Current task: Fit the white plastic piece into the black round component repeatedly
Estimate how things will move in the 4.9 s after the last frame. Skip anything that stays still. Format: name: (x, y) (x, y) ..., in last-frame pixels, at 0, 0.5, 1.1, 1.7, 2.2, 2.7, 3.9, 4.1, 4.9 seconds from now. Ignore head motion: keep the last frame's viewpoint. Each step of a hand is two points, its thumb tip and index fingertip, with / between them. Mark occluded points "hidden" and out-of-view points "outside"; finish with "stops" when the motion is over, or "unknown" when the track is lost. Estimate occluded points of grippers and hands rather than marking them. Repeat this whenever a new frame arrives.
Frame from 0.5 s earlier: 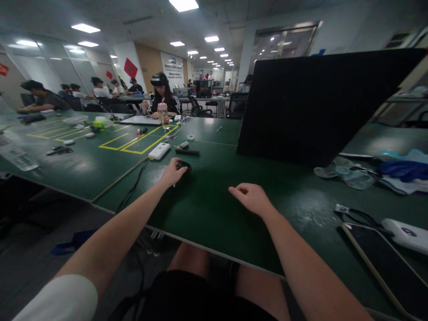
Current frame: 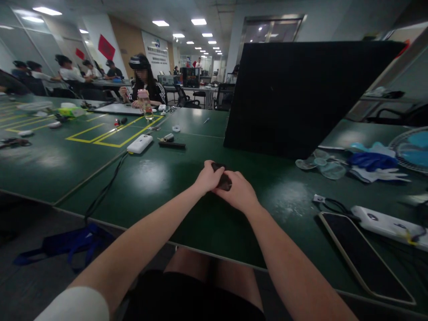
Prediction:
black round component: (222, 177) (208, 169) (221, 172) (212, 177) (213, 180) (212, 179) (179, 172) (148, 170) (148, 161)
white pointed plastic piece: hidden (223, 185) (229, 186) (241, 177) (230, 184) (230, 175) (191, 176) (158, 172) (157, 171)
small white plastic wheel: hidden (215, 180) (223, 178) (230, 177) (218, 180) (213, 180) (183, 174) (152, 170) (143, 182)
left hand: (223, 168)/(215, 164) (210, 168)/(206, 165) (221, 169)/(216, 164) (215, 183)/(217, 170) (217, 187)/(219, 174) (215, 185)/(215, 173) (183, 180)/(184, 168) (150, 175)/(152, 162) (149, 160)/(144, 154)
right hand: (214, 191)/(220, 176) (218, 187)/(217, 178) (219, 186)/(225, 186) (227, 176)/(230, 180) (222, 181)/(220, 176) (229, 172)/(228, 176) (236, 165)/(232, 177) (232, 168)/(230, 180) (229, 170)/(228, 183)

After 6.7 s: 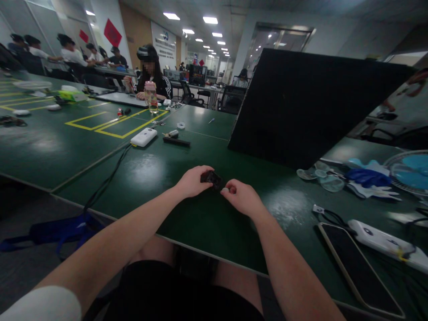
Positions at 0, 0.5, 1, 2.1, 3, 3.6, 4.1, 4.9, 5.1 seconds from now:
black round component: (211, 179) (214, 182) (215, 184) (214, 181) (212, 181) (209, 179) (148, 164) (178, 158) (199, 168)
white pointed plastic piece: hidden hidden hidden (234, 189) (223, 182) (221, 183) (153, 166) (191, 180) (200, 184)
small white plastic wheel: (224, 191) (223, 181) (219, 186) (214, 181) (213, 181) (212, 180) hidden hidden hidden
left hand: (211, 184)/(214, 171) (214, 188)/(218, 175) (216, 191)/(220, 178) (213, 186)/(213, 174) (215, 188)/(215, 176) (212, 185)/(212, 173) (142, 169)/(153, 158) (180, 159)/(177, 153) (203, 170)/(199, 161)
right hand: (222, 192)/(225, 191) (223, 180)/(224, 187) (229, 178)/(235, 185) (226, 190)/(229, 188) (227, 182)/(226, 182) (239, 171)/(235, 189) (235, 173)/(233, 189) (233, 175)/(232, 190) (226, 181)/(229, 192)

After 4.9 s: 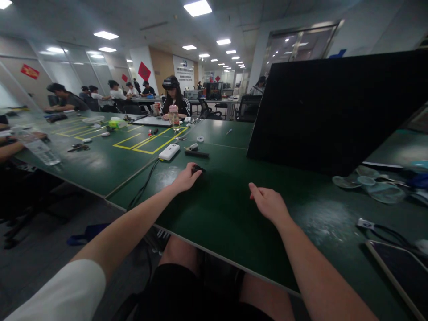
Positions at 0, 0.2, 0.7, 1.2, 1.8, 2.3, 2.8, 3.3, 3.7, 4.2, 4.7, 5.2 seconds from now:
black round component: (197, 169) (217, 178) (232, 177) (219, 177) (229, 188) (231, 192) (226, 188) (228, 189) (227, 190) (227, 190) (185, 176) (177, 179)
white pointed plastic piece: (210, 189) (219, 193) (245, 203) (247, 203) hidden hidden (248, 202) (249, 192) (240, 191) (238, 194) (194, 177) (181, 183)
small white plastic wheel: hidden hidden (233, 204) (236, 200) (238, 191) (233, 192) (227, 188) (229, 190) (230, 189) (230, 191) (187, 176) hidden
left hand: (200, 171)/(196, 165) (221, 180)/(217, 172) (230, 170)/(230, 171) (223, 177)/(219, 169) (230, 193)/(232, 181) (233, 199)/(236, 186) (227, 192)/(227, 180) (229, 194)/(229, 182) (230, 196)/(230, 184) (230, 196)/(231, 184) (187, 181)/(188, 170) (172, 180)/(181, 173)
right hand: (251, 185)/(252, 200) (244, 190)/(249, 202) (236, 205)/(242, 189) (237, 201)/(237, 198) (239, 194)/(238, 197) (241, 193)/(245, 195) (245, 204)/(245, 197) (248, 194)/(249, 195) (244, 192)/(242, 193) (247, 184)/(251, 203) (263, 179)/(258, 198) (262, 179)/(257, 199)

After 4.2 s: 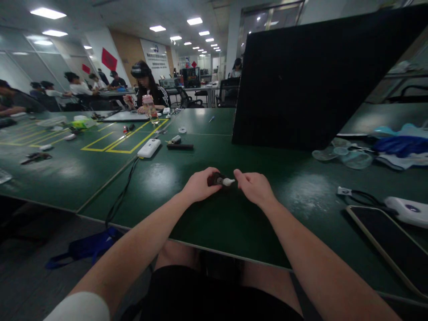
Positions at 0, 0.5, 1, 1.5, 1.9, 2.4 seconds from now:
black round component: (216, 180) (169, 172) (161, 177) (193, 174) (219, 172) (237, 177)
white pointed plastic piece: (228, 182) (180, 172) (167, 181) hidden hidden hidden
small white plastic wheel: (219, 180) (171, 172) hidden hidden hidden hidden
left hand: (220, 186)/(220, 174) (172, 178)/(172, 166) (155, 179)/(164, 170) unknown
right hand: (236, 171)/(241, 189) (251, 163)/(248, 184) (250, 164)/(247, 184) (249, 165)/(247, 184) (227, 196)/(232, 181) (231, 190)/(238, 167)

